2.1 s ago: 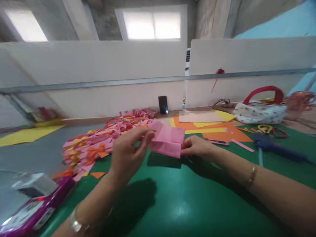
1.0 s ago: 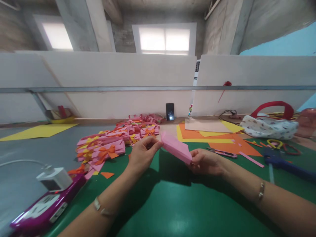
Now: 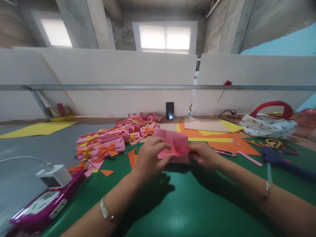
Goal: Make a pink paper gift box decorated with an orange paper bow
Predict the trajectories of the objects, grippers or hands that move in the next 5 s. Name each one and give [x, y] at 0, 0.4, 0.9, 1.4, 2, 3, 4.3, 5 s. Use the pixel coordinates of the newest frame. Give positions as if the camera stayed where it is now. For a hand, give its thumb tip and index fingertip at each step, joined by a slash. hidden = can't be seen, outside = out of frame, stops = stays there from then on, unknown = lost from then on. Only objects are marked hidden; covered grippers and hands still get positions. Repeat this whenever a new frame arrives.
folded pink paper sheet: [172, 146] [171, 144] [170, 144] [170, 144] [171, 142] [166, 143] [162, 145] [181, 128]
left hand: [174, 152]/[171, 149] [178, 159]/[179, 159] [181, 161]/[181, 158] [183, 162]/[183, 160] [182, 162]/[181, 164] [180, 161]/[175, 162] unknown
right hand: [192, 156]/[189, 159] [190, 161]/[188, 165] [188, 163]/[184, 167] [186, 165]/[183, 165] [182, 167]/[186, 170] [176, 170]/[182, 170] [176, 170]/[179, 173] [184, 148]/[183, 156]

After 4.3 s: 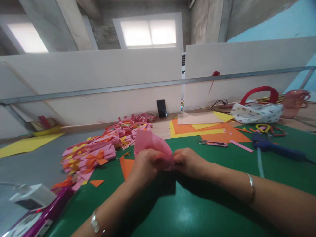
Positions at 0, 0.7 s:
folded pink paper sheet: [153, 146] [169, 126]
right hand: [168, 170]/[173, 172] [173, 146]/[174, 155]

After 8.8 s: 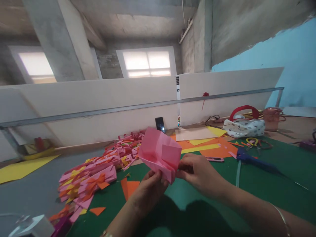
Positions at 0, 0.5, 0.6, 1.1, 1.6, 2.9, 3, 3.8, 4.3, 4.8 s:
folded pink paper sheet: [160, 154] [159, 155] [158, 155] [158, 155] [155, 155] [145, 171] [145, 168] [144, 173] [143, 170] [146, 168]
right hand: [176, 175]/[175, 178] [180, 172]/[177, 178] [181, 172]/[178, 178] [180, 175]/[176, 181] [178, 177]/[173, 180] [176, 178]/[173, 184] [176, 178]/[173, 186] [176, 189]/[171, 183] [178, 191]/[168, 173] [180, 177]/[172, 171]

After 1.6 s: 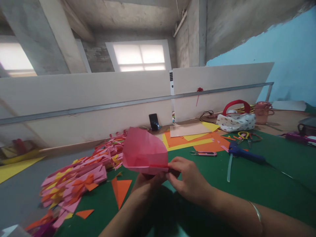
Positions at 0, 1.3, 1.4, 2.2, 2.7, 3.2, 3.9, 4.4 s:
folded pink paper sheet: [145, 152] [135, 169] [135, 167] [133, 172] [132, 169] [133, 167] [135, 169] [137, 171]
left hand: [167, 173]/[166, 166] [157, 177]/[161, 179] [156, 176]/[159, 177] [162, 179]/[159, 181] [161, 180]/[155, 183] [160, 177]/[154, 184] [157, 176]/[154, 183] [156, 176]/[152, 179]
right hand: [169, 174]/[164, 177] [168, 175]/[164, 181] [168, 175]/[165, 183] [167, 186]/[163, 180] [170, 188]/[159, 171] [171, 174]/[162, 169] [170, 174]/[165, 175] [175, 179]/[163, 168]

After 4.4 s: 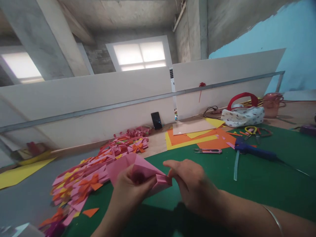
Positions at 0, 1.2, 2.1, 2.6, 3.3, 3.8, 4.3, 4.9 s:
folded pink paper sheet: [138, 171] [139, 171] [141, 174] [142, 174] [155, 162] [156, 152] [160, 159] [170, 158]
left hand: [157, 176]/[153, 179] [166, 179]/[166, 185] [166, 181]/[166, 186] [163, 178]/[165, 181] [143, 162]/[138, 150] [156, 165]/[154, 159] [161, 174]/[161, 157] [164, 175]/[163, 160]
right hand: [177, 178]/[164, 167] [173, 179]/[164, 168] [173, 179]/[163, 167] [173, 180]/[163, 167] [177, 166]/[173, 159] [174, 163]/[174, 155] [170, 176]/[157, 167] [167, 181]/[160, 172]

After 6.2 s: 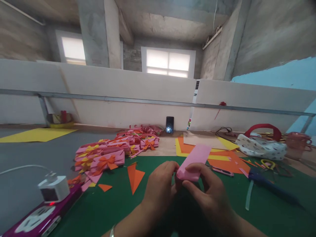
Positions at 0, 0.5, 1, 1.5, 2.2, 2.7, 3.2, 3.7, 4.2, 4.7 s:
folded pink paper sheet: [193, 163] [190, 162] [186, 162] [183, 160] stops
left hand: [182, 181]/[181, 175] [182, 173]/[180, 176] [176, 164]/[175, 173] [178, 170]/[176, 178] [175, 173]/[177, 176] [176, 175]/[179, 177] [178, 184]/[175, 178] [180, 176]/[171, 170] [182, 174]/[186, 173] [181, 176]/[184, 180]
right hand: [186, 182]/[187, 171] [184, 183]/[182, 178] [184, 184]/[181, 176] [183, 184]/[182, 176] [182, 182]/[179, 179] [184, 180]/[180, 177] [183, 181]/[180, 180] [189, 175]/[188, 168] [190, 176]/[189, 176] [187, 178]/[183, 174]

